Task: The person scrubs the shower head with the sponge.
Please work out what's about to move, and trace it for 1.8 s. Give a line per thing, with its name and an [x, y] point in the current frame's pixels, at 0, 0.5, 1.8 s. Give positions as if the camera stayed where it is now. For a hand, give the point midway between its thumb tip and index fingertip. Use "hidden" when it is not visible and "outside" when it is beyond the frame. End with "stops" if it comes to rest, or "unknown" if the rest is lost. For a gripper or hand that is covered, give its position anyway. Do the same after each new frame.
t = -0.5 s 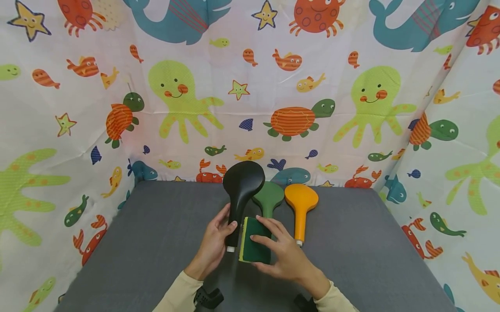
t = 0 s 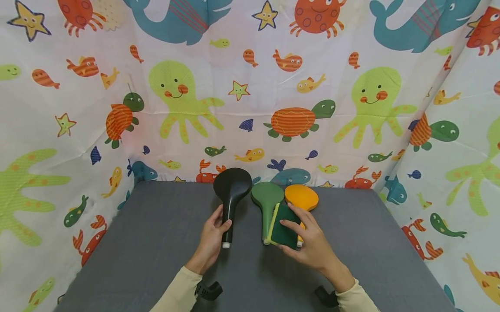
black shower head: [231, 195] [228, 200] [230, 205]
green and yellow sponge: [284, 225] [306, 223] [325, 226]
right hand: [280, 233] [303, 228] [322, 227]

